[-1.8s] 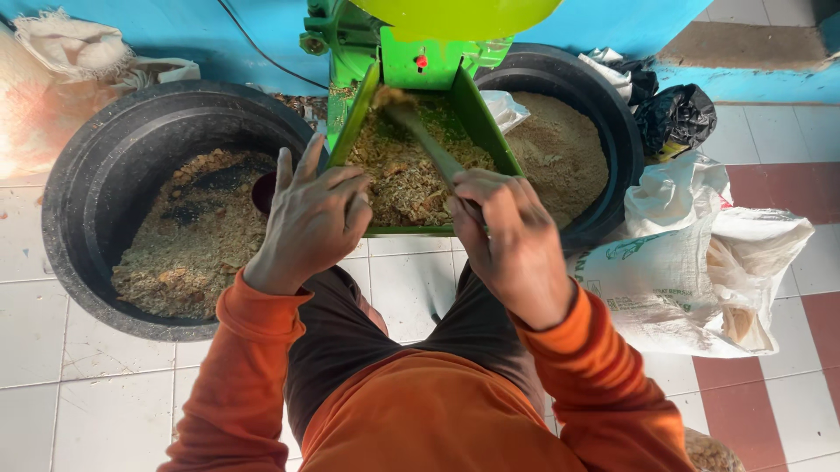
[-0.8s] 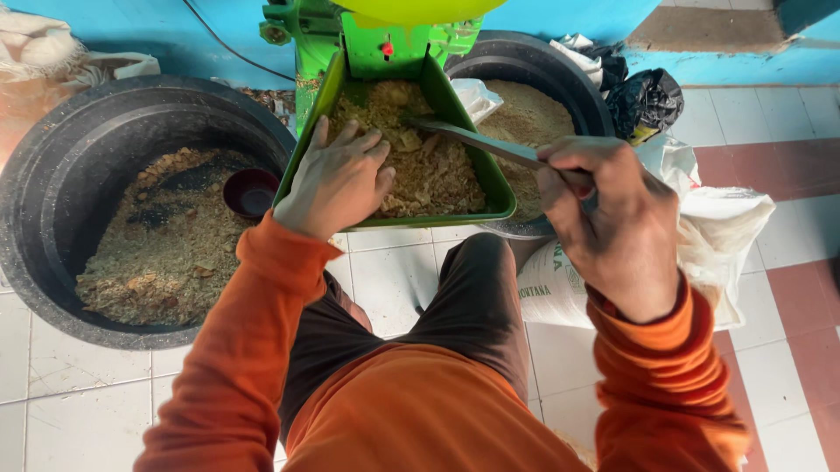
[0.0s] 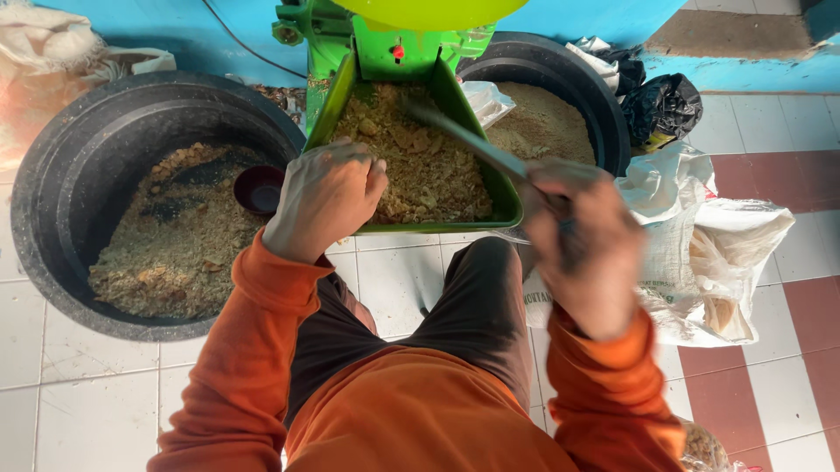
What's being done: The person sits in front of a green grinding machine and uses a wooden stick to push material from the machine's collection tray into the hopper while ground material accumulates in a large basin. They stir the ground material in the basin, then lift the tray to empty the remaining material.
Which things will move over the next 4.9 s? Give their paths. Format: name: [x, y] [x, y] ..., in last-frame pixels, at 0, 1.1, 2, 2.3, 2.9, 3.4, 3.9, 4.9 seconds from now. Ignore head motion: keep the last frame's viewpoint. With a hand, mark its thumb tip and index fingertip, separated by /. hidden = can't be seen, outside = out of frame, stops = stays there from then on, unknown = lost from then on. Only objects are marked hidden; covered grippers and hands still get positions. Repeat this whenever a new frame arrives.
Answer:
wooden spatula: [483, 148] [437, 168] [412, 155] [409, 157] [415, 142] [490, 166] [459, 151] [421, 140]
left hand: [380, 162]/[363, 177] [366, 161]/[349, 181] [363, 169]/[346, 200] [365, 172]/[350, 188] [369, 177]/[356, 185] [394, 197]/[377, 195] [390, 208]/[390, 190] [361, 171]/[368, 167]
right hand: [531, 196]/[545, 187] [450, 219]/[462, 203] [449, 227]/[456, 211] [436, 221]/[458, 208] [440, 208]/[443, 199] [546, 223]/[555, 208] [480, 196]/[486, 192] [430, 176]/[438, 166]

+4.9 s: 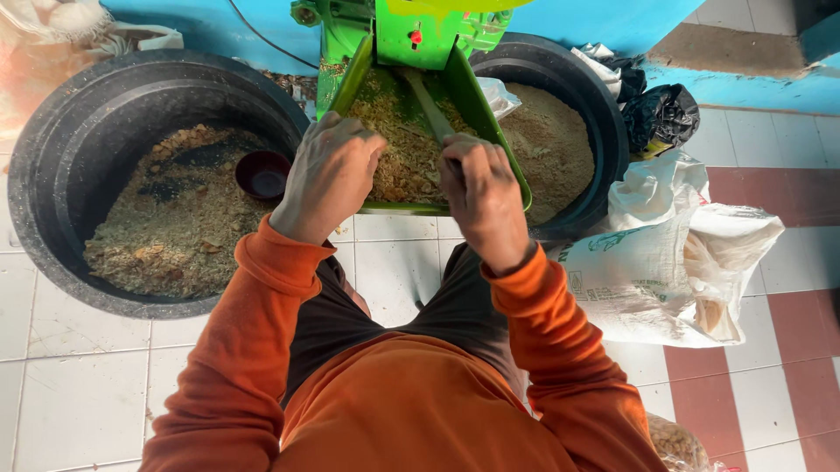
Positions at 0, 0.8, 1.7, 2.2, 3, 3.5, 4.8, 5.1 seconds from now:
wooden spatula: [437, 122] [521, 160] [535, 169] [472, 123] [458, 120] [456, 117] [444, 129] [428, 122]
left hand: [373, 153]/[380, 150] [374, 156]/[375, 155] [374, 155]/[383, 152] [363, 145]/[371, 134] [374, 153]/[376, 145] [376, 155]/[376, 149] [378, 158]/[369, 167] [377, 159]/[365, 171]
right hand: [444, 159]/[453, 148] [574, 203]/[601, 199] [587, 227]/[602, 225] [493, 169]/[500, 161] [481, 167]/[484, 157] [469, 163]/[476, 148] [481, 176]/[494, 166] [443, 179]/[451, 169]

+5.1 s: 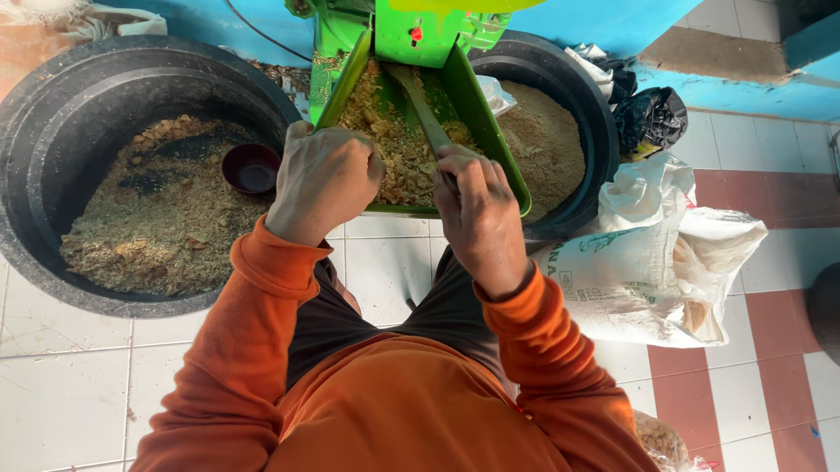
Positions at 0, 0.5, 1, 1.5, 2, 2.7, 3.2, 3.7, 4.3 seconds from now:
wooden spatula: [429, 125] [465, 140] [424, 122] [484, 163] [517, 153] [465, 123] [473, 148] [471, 170] [427, 125]
left hand: [374, 159]/[362, 172] [375, 161]/[361, 176] [376, 160]/[360, 174] [377, 162]/[361, 176] [380, 165]/[363, 180] [381, 163]/[361, 180] [379, 162]/[361, 179] [372, 159]/[352, 188] [371, 163]/[354, 187]
right hand: [443, 183]/[452, 173] [503, 190]/[508, 179] [421, 169]/[422, 147] [528, 221]/[533, 207] [572, 196]/[577, 179] [492, 181]/[497, 169] [509, 189]/[514, 179] [544, 205]/[564, 188] [448, 184]/[453, 171]

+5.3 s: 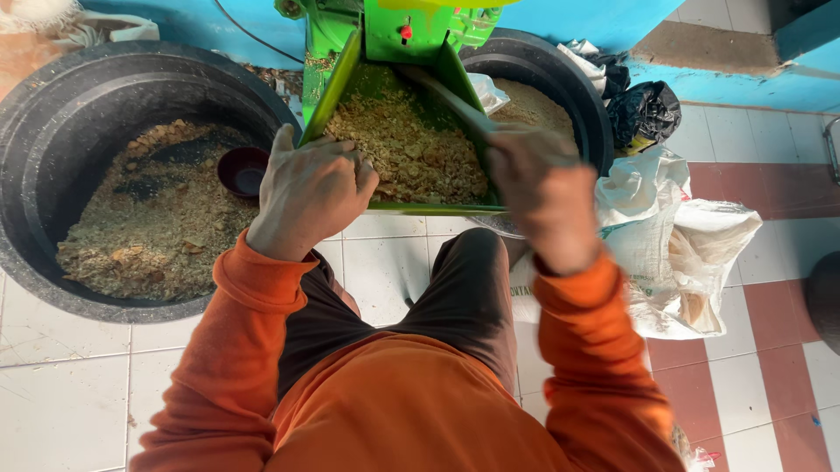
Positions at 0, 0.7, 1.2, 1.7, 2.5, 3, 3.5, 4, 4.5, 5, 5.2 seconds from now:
wooden spatula: [463, 111] [537, 152] [481, 147] [448, 118] [429, 144] [419, 139] [435, 113] [452, 130] [441, 115] [448, 116] [465, 126]
left hand: [368, 161]/[347, 179] [447, 176]/[419, 167] [403, 169]/[380, 161] [387, 161]/[363, 176] [395, 173]/[357, 181] [389, 174]/[355, 184] [388, 179]/[354, 188] [394, 182]/[363, 158] [391, 180]/[362, 162] [389, 180]/[361, 170] [391, 183]/[361, 169]
right hand: [503, 151]/[502, 136] [574, 186]/[588, 173] [515, 201]/[517, 191] [458, 164]/[461, 152] [479, 197]/[489, 177] [444, 189]/[450, 181] [451, 155]/[455, 148] [476, 183]/[484, 175] [454, 161]/[457, 148] [459, 155]/[462, 148] [487, 174]/[492, 168]

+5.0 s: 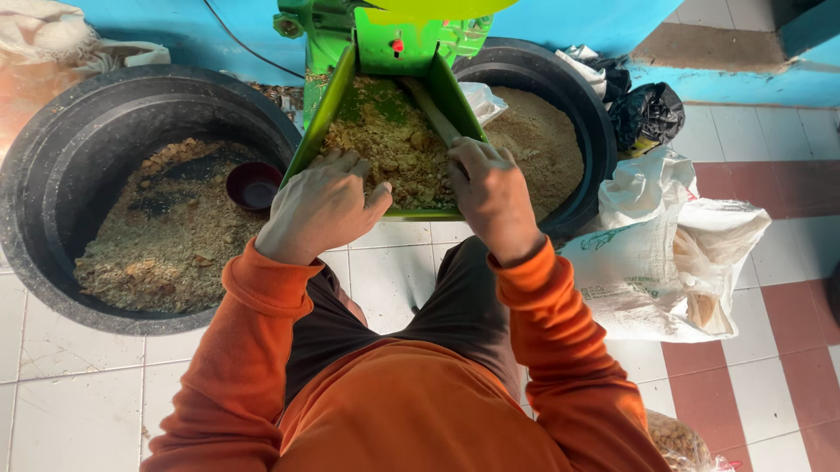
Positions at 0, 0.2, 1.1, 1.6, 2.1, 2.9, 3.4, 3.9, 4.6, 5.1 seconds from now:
wooden spatula: [440, 123] [455, 132] [487, 158] [458, 147] [414, 120] [493, 193] hidden hidden [447, 140] [444, 148]
left hand: [385, 188]/[359, 179] [388, 190]/[359, 178] [403, 186]/[391, 152] [398, 181]/[382, 157] [404, 181]/[389, 171] [370, 186]/[366, 187] unknown
right hand: [453, 161]/[454, 154] [479, 178]/[483, 171] [534, 207]/[541, 190] [494, 179]/[502, 173] [445, 173]/[446, 163] [506, 263]/[520, 253] [452, 229]/[474, 192] [457, 216]/[463, 183] [470, 190]/[493, 182] [490, 213]/[517, 203]

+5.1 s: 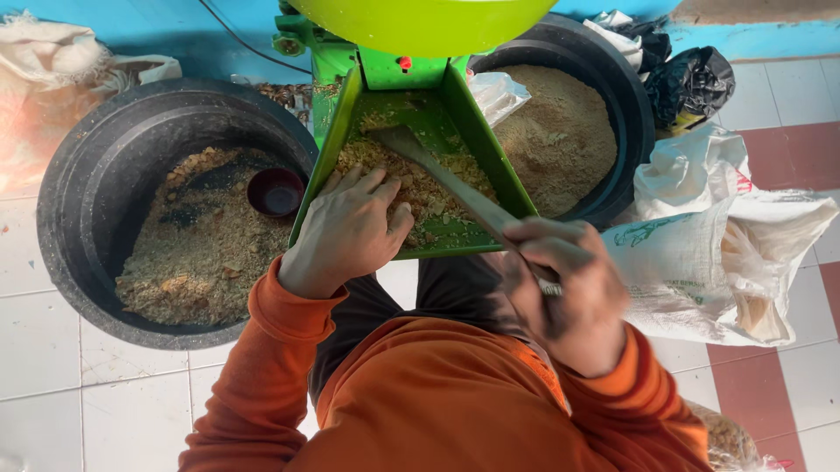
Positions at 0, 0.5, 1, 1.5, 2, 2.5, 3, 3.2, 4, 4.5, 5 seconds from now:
wooden spatula: [459, 191] [463, 204] [474, 147] [479, 166] [445, 162] [513, 170] [482, 160] [466, 148] [433, 156] [455, 176] [453, 158]
left hand: [405, 207]/[393, 182] [398, 202]/[381, 184] [404, 200]/[377, 179] [406, 196]/[377, 187] [394, 196]/[371, 191] [423, 186]/[403, 160] [400, 194]/[373, 173] [396, 192]/[368, 193] [389, 196]/[368, 199] stops
right hand: [513, 259]/[543, 255] [495, 255]/[522, 251] [509, 216]/[523, 211] [523, 236]/[540, 232] [476, 230]/[486, 221] [559, 232]/[576, 226] [513, 220]/[523, 213] [486, 206]/[497, 196] [446, 218]/[448, 207] [483, 249]/[484, 241] [481, 227]/[485, 216]

